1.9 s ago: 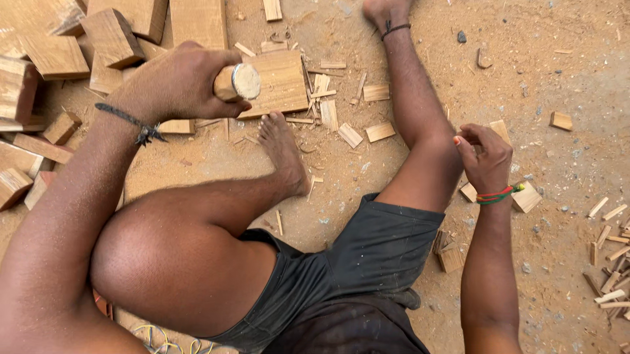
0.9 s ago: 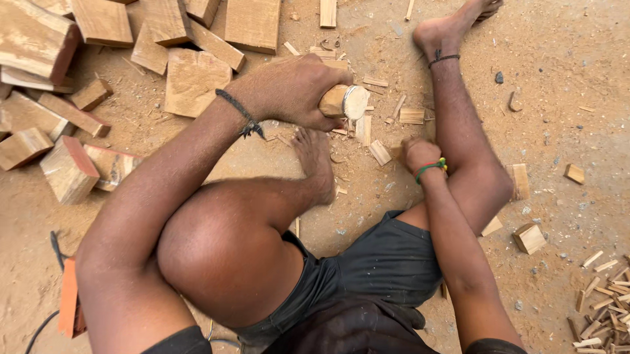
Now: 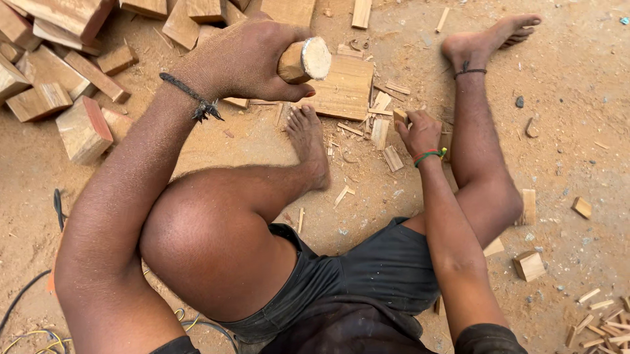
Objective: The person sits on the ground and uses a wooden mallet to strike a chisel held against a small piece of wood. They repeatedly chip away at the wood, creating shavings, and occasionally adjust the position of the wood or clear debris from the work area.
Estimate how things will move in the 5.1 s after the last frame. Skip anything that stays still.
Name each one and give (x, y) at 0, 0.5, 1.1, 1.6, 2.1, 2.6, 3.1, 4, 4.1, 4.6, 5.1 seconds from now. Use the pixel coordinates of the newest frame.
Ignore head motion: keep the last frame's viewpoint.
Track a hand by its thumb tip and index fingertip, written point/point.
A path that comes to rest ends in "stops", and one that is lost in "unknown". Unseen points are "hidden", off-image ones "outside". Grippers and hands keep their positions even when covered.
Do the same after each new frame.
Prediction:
wooden-handled chisel: (298, 62) (307, 98) (324, 85) (335, 82) (348, 85) (333, 77) (311, 75) (294, 4) (330, 20) (386, 58) (388, 74)
wooden mallet: hidden hidden hidden hidden hidden hidden hidden (481, 225) (474, 233) (467, 229) (472, 225)
small thin wood piece: (401, 118) (350, 42) (336, 45) (355, 119) (391, 128) (378, 91) (362, 96) (365, 97) (365, 97) hidden hidden
left hand: (311, 101)/(314, 55) (305, 119)/(310, 87) (323, 107)/(327, 76) (337, 113)/(341, 75) (350, 117)/(357, 73) (339, 106)/(341, 71) (318, 101)/(321, 69) (309, 44)/outside (333, 54)/(339, 11) (407, 70)/(401, 47) (406, 83)/(400, 65)
right hand: (399, 125)/(408, 118) (356, 66)/(360, 63) (342, 68)/(345, 67) (356, 140)/(358, 135) (376, 131)/(377, 120) (366, 104)/(366, 95) (354, 110)/(350, 102) (488, 237)/(481, 244) (466, 242)/(470, 250) (440, 244)/(442, 248) (438, 241)/(442, 241)

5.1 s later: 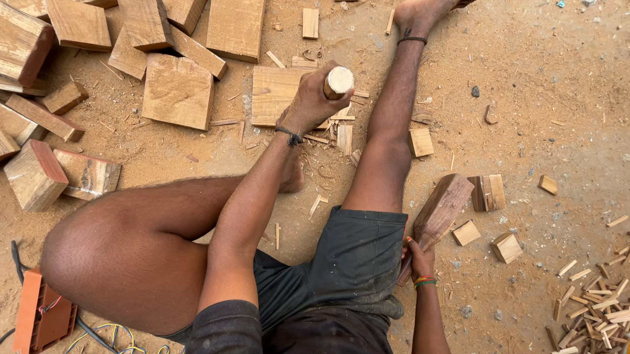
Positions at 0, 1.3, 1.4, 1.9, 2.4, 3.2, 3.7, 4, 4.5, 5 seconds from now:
wooden-handled chisel: (336, 86) (348, 75) (347, 74) (337, 68) (341, 73) (328, 95) (336, 85) (341, 89) (318, 55) (335, 74)
wooden mallet: (437, 218) (443, 215) (441, 214) (570, 215) (584, 195) (443, 74) (518, 88) (463, 88) (440, 88) (441, 85)
left hand: (354, 92)/(346, 76) (363, 87)/(354, 66) (361, 83)/(351, 62) (355, 82)/(344, 56) (356, 89)/(348, 66) (345, 104)/(336, 86) (351, 94)/(342, 75) (354, 95)/(347, 78) (342, 69)/(329, 42) (352, 88)/(342, 68)
right hand: (409, 238)/(412, 237) (415, 236)/(421, 238) (416, 238)/(425, 237) (493, 229)/(537, 230) (547, 179)/(603, 181) (436, 130)/(491, 91) (454, 139)/(497, 120) (430, 139)/(484, 112) (416, 142)/(467, 112) (414, 140)/(467, 109)

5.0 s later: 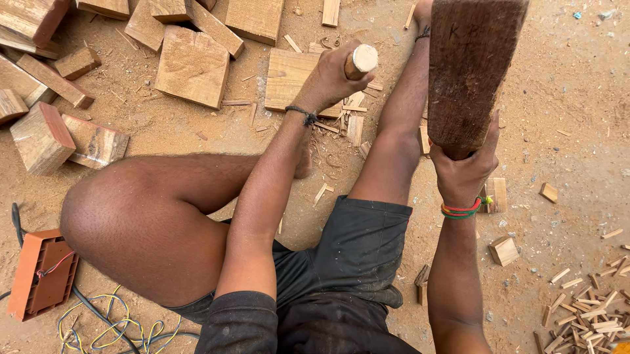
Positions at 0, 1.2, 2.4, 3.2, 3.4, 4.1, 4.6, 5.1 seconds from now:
wooden-handled chisel: (358, 64) hidden (334, 56) (325, 84) (344, 76) (350, 78) (347, 65) (341, 64)
wooden mallet: (470, 84) (393, 97) (466, 104) (407, 90) (445, 81) (492, 91) (495, 76) (449, 69)
left hand: (374, 80)/(366, 59) (346, 99)/(343, 84) (357, 74)/(346, 57) (348, 90)/(343, 72) (360, 92)/(352, 74) (364, 98)/(358, 76) (363, 85)/(355, 66) (358, 82)/(352, 60)
right hand: (435, 138)/(494, 110) (410, 141)/(437, 95) (427, 140)/(481, 105) (421, 136)/(451, 86) (424, 138)/(476, 97) (441, 138)/(501, 103) (454, 109)/(525, 70) (439, 110)/(493, 60)

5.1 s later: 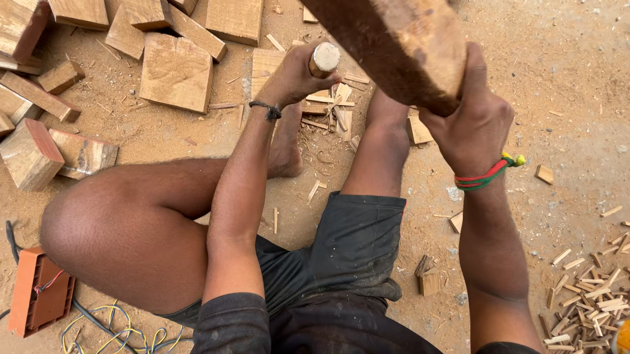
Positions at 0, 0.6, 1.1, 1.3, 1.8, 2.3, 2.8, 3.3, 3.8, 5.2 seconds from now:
wooden-handled chisel: (322, 62) (323, 66) (315, 77) (314, 73) (374, 63) (292, 31) outside (246, 67) (236, 90) (226, 77)
wooden mallet: (404, 49) (389, 63) (400, 72) (420, 107) (448, 230) (451, 271) stops
bunch of split wood sticks: (319, 98) (319, 98) (319, 98) (319, 98) (319, 98) (319, 98) (319, 98) (333, 68) (336, 95) (361, 109)
left hand: (340, 79)/(333, 58) (341, 85)/(335, 63) (331, 95)/(327, 72) (334, 88)/(326, 65) (386, 71)/(381, 52) unknown
right hand: (420, 100)/(466, 45) (413, 113)/(448, 61) (410, 134)/(444, 87) (416, 162)/(452, 130) (424, 251)/(452, 245) (455, 230)/(467, 224) (339, 115)/(345, 92) (330, 75)/(334, 68) (336, 103)/(331, 91) (349, 107)/(350, 111)

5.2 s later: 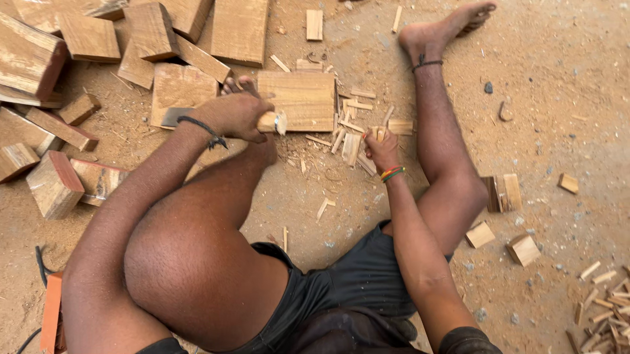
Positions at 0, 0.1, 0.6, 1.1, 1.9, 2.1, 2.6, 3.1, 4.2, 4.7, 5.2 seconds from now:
wooden-handled chisel: (236, 120) (238, 114) (243, 121) (255, 116) (284, 102) (286, 125) (294, 132) (290, 146) (292, 150) (288, 150) (277, 144)
bunch of split wood sticks: (376, 134) (378, 130) (354, 141) (386, 144) (504, 287) hidden hidden hidden hidden hidden hidden
small rectangular wood piece: (401, 127) (401, 127) (401, 127) (401, 127) (401, 127) (401, 127) (401, 127) (404, 127) (338, 103) (324, 105) (327, 105)
left hand: (262, 143)/(265, 116) (259, 137)/(262, 107) (267, 139)/(269, 115) (265, 140)/(273, 105) (287, 131)/(286, 103) (290, 150)/(293, 119) (295, 157)/(298, 125) (290, 167)/(295, 139) (292, 168)/(296, 143) (290, 166)/(296, 143) (287, 163)/(283, 141)
right hand: (362, 134)/(363, 137) (366, 133)/(368, 136) (349, 142)/(364, 143) (385, 145)/(382, 137) (497, 289)/(501, 291) unknown

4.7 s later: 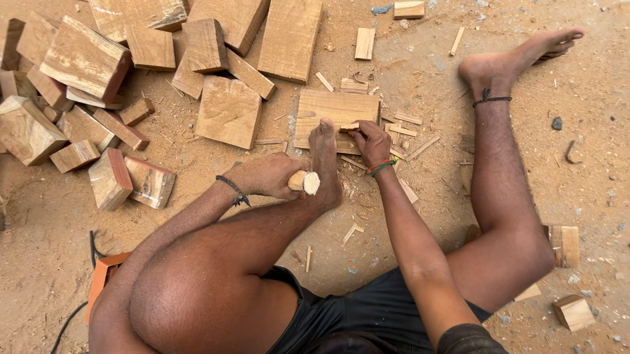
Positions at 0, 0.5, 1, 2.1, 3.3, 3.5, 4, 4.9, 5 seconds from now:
wooden-handled chisel: (300, 181) (290, 173) (273, 149) hidden (406, 132) (363, 97) (374, 119) (315, 117) (315, 114)
wooden mallet: hidden hidden hidden hidden hidden (574, 313) outside (395, 197) (395, 197)
left hand: (301, 199)/(310, 174) (298, 195)/(298, 170) (277, 170)/(273, 146) unknown
right hand: (353, 133)/(357, 125) (359, 132)/(356, 123) (510, 210)/(513, 202) (451, 331)/(453, 335) (459, 330)/(466, 331) (515, 339)/(524, 337) outside (360, 166)/(365, 141) (356, 163)/(360, 136)

